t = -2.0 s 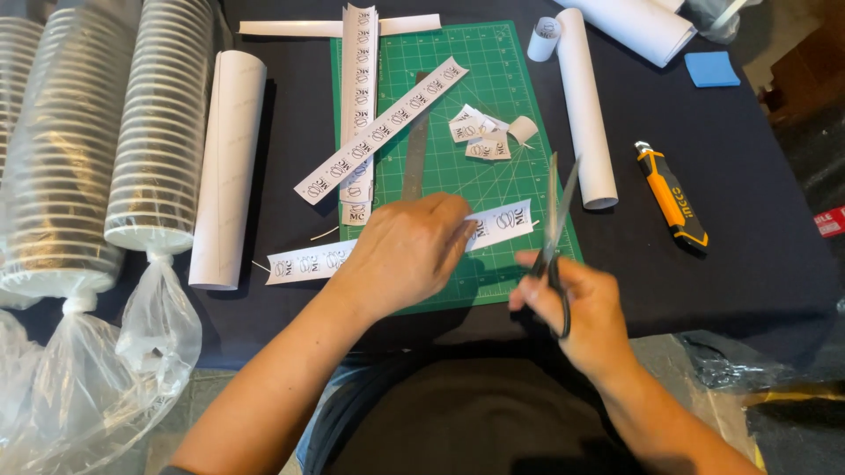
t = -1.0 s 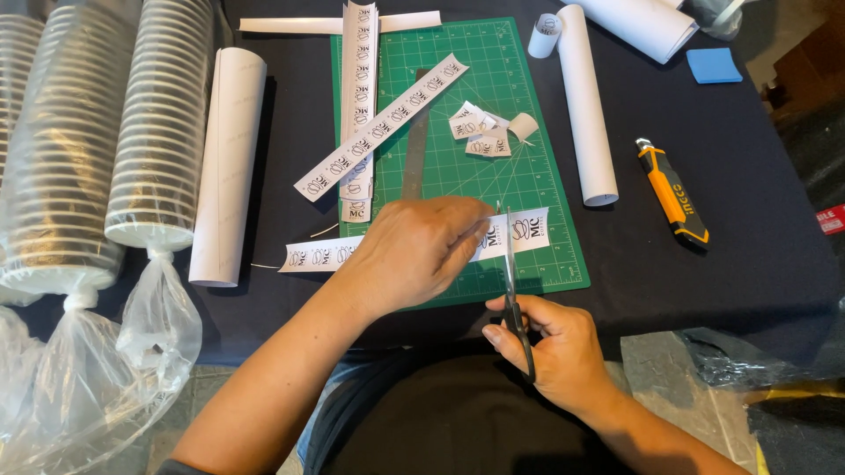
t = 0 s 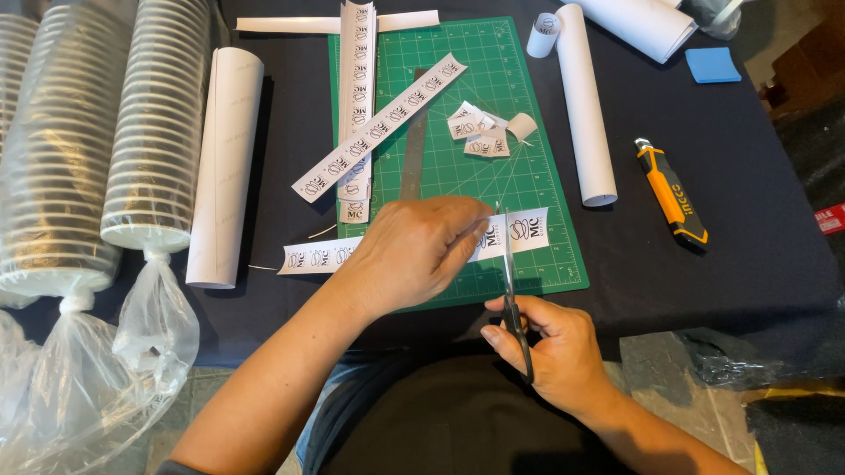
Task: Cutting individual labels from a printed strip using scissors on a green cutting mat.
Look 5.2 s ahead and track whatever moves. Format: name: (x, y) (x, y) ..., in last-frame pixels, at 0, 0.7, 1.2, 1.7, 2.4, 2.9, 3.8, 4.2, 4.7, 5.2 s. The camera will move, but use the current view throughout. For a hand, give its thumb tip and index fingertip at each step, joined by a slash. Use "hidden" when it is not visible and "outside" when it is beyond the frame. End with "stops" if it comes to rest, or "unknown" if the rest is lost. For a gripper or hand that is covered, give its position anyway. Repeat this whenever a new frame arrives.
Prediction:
black-handled scissors: (511, 297) (509, 296) (509, 295) (509, 290) (568, 216) (544, 261) (504, 288) stops
printed MC label strip: (415, 245) (413, 246) (412, 244) (403, 243) (400, 251) (460, 212) (462, 228) stops
left hand: (482, 227)/(487, 219) (480, 228)/(488, 220) (480, 226)/(485, 219) (477, 223)/(478, 224) (487, 233)/(486, 239) (461, 214)/(460, 213) (472, 221)/(473, 225) (472, 222)/(475, 225) (475, 224)/(477, 226) (476, 223)/(482, 225)
right hand: (487, 333)/(490, 308) (486, 331)/(489, 308) (487, 328)/(490, 310) (487, 325)/(491, 312) (504, 255)/(521, 229) (510, 299)/(507, 274) (480, 323)/(481, 301) (480, 323)/(481, 302) stops

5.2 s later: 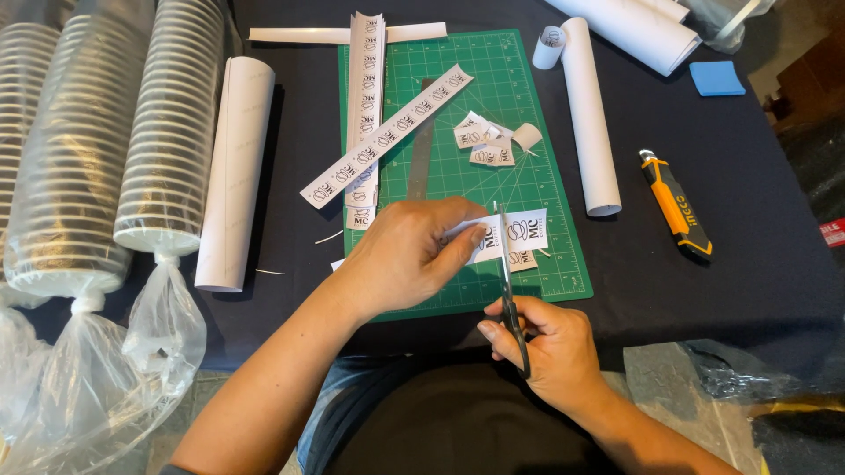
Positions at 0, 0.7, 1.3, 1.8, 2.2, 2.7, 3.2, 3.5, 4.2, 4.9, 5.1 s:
black-handled scissors: (508, 294) (510, 291) (564, 254) (588, 214) (515, 303) (507, 298) stops
left hand: (481, 231)/(487, 233) (484, 229)/(488, 234) (487, 236)/(496, 233) (473, 248)/(477, 239) (485, 230)/(467, 241) (488, 244)/(487, 248) (489, 244)/(485, 249) (489, 245)/(483, 249) (489, 247)/(488, 247) (487, 244)/(484, 248) (487, 243)/(481, 248)
right hand: (483, 328)/(488, 315) (486, 327)/(492, 316) (519, 293)/(517, 273) (526, 251)/(540, 225) (490, 338)/(488, 313) (481, 330)/(483, 312) (482, 331)/(483, 313) (482, 329)/(485, 315) (482, 328)/(487, 319) (483, 325)/(487, 325) (481, 326)/(487, 326)

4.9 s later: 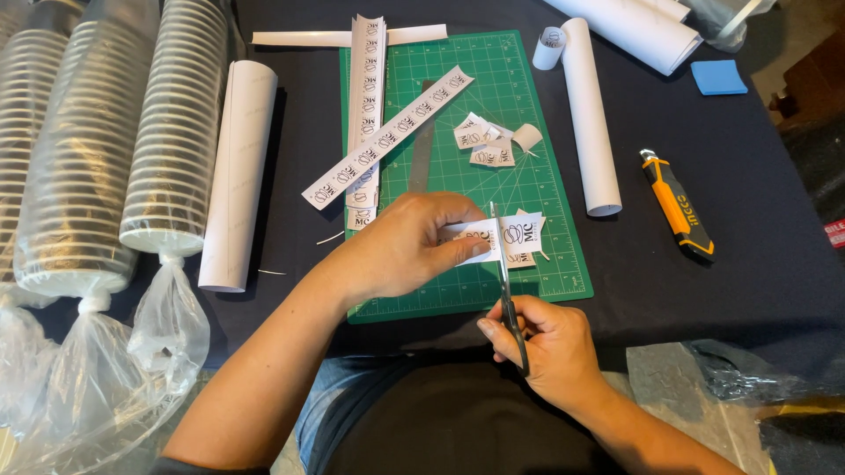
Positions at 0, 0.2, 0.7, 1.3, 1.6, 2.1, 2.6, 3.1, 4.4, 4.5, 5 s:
black-handled scissors: (506, 293) (505, 292) (564, 239) (569, 223) (510, 307) (506, 301) (506, 300) (505, 297) (503, 293) (525, 275) (569, 210)
left hand: (486, 244)/(483, 248) (487, 243)/(480, 249) (484, 246)/(489, 243) (463, 251)/(470, 247) (486, 248)/(475, 255) (487, 255)/(477, 262) (487, 257)/(479, 261) (487, 255)/(478, 261) (483, 253)/(470, 259) (485, 253)/(469, 260) (464, 268)/(470, 251)
right hand: (483, 325)/(487, 325) (481, 326)/(487, 326) (510, 278)/(516, 255) (518, 268)/(525, 247) (485, 346)/(482, 319) (483, 337)/(482, 315) (482, 335)/(484, 318) (483, 334)/(484, 321) (480, 329)/(485, 322) (494, 312)/(493, 299) (514, 249)/(524, 228)

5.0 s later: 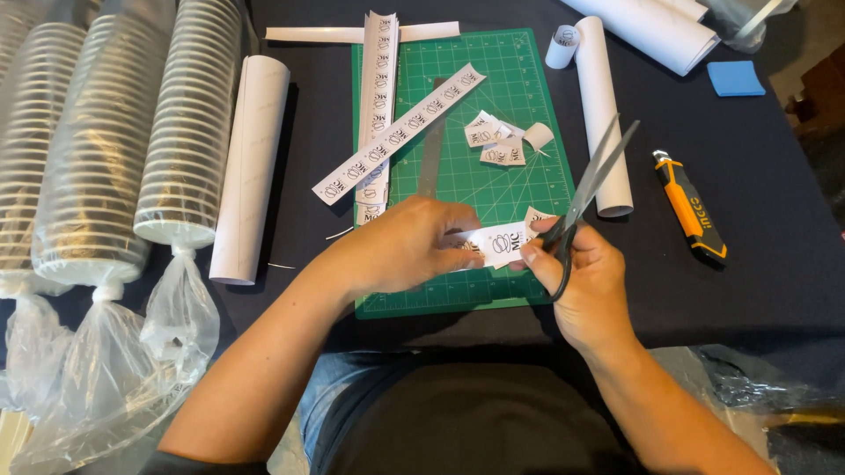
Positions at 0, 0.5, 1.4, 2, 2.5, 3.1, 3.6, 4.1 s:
black-handled scissors: (577, 211) (510, 301) (505, 292) stops
left hand: (470, 267)/(476, 250) (479, 242)/(467, 244) (479, 251)/(474, 251) stops
right hand: (520, 249)/(531, 228) (488, 337)/(486, 317) (481, 328)/(481, 311) (482, 325)/(482, 312) (482, 325)/(484, 313) (482, 322)/(486, 316) (482, 321)/(486, 320) (482, 323)/(489, 324)

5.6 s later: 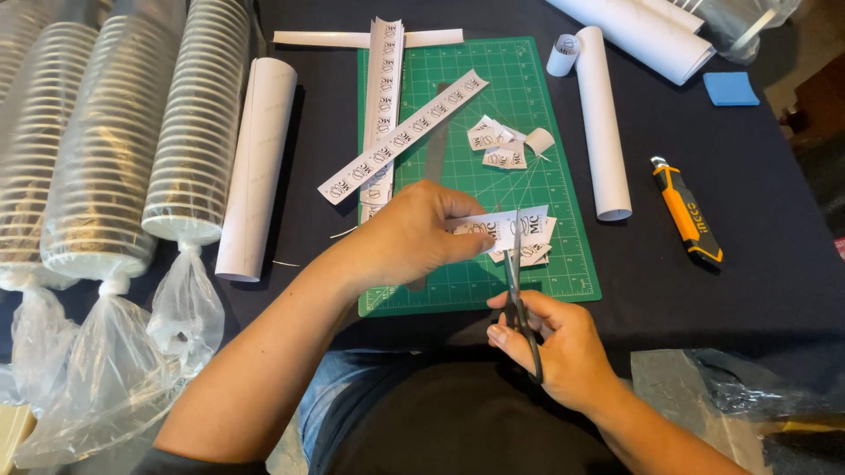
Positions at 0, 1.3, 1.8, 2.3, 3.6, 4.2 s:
black-handled scissors: (515, 296) (509, 295) (508, 292) (508, 290) (562, 231) (585, 188)
printed MC label strip: (495, 230) (495, 236) (492, 236) (491, 235) (473, 244) (498, 233)
left hand: (492, 240)/(493, 253) (493, 245)/(486, 261) (493, 245)/(487, 259) (492, 245)/(486, 260) (472, 259)/(492, 237) (468, 237)/(474, 224)
right hand: (491, 333)/(488, 309) (485, 329)/(487, 311) (485, 325)/(487, 311) (485, 322)/(490, 313) (507, 272)/(512, 251) (521, 225)/(536, 205)

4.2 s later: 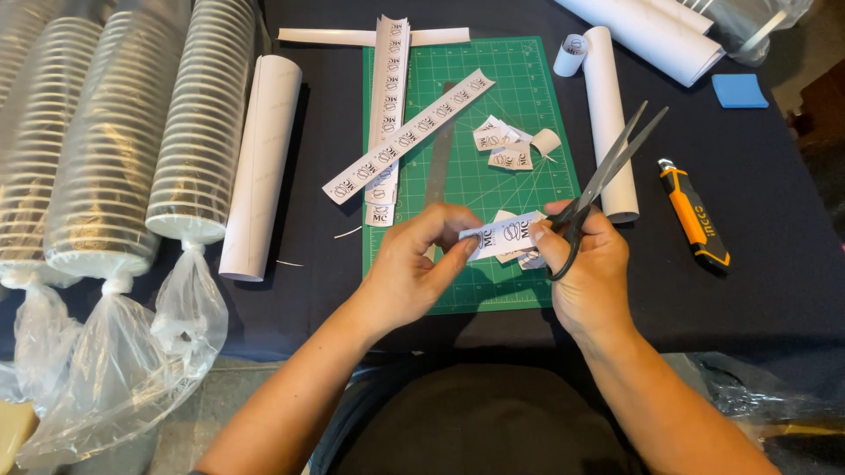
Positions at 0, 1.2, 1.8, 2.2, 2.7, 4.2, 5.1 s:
black-handled scissors: (591, 191) (498, 277) (495, 272) (495, 273) (495, 273) (495, 272) (458, 216)
printed MC label strip: (503, 236) (490, 212) (484, 213) (485, 215) (484, 214) (464, 221) (458, 200)
left hand: (473, 240)/(480, 227) (476, 230)/(477, 198) (470, 230)/(471, 199) (472, 233)/(472, 201) (470, 234)/(471, 201) (470, 234)/(473, 202) (462, 231)/(478, 238)
right hand: (525, 228)/(541, 208) (476, 315)/(474, 291) (473, 312)/(472, 290) (473, 311)/(471, 290) (472, 309)/(473, 291) (474, 306)/(478, 299) (459, 289)/(468, 250)

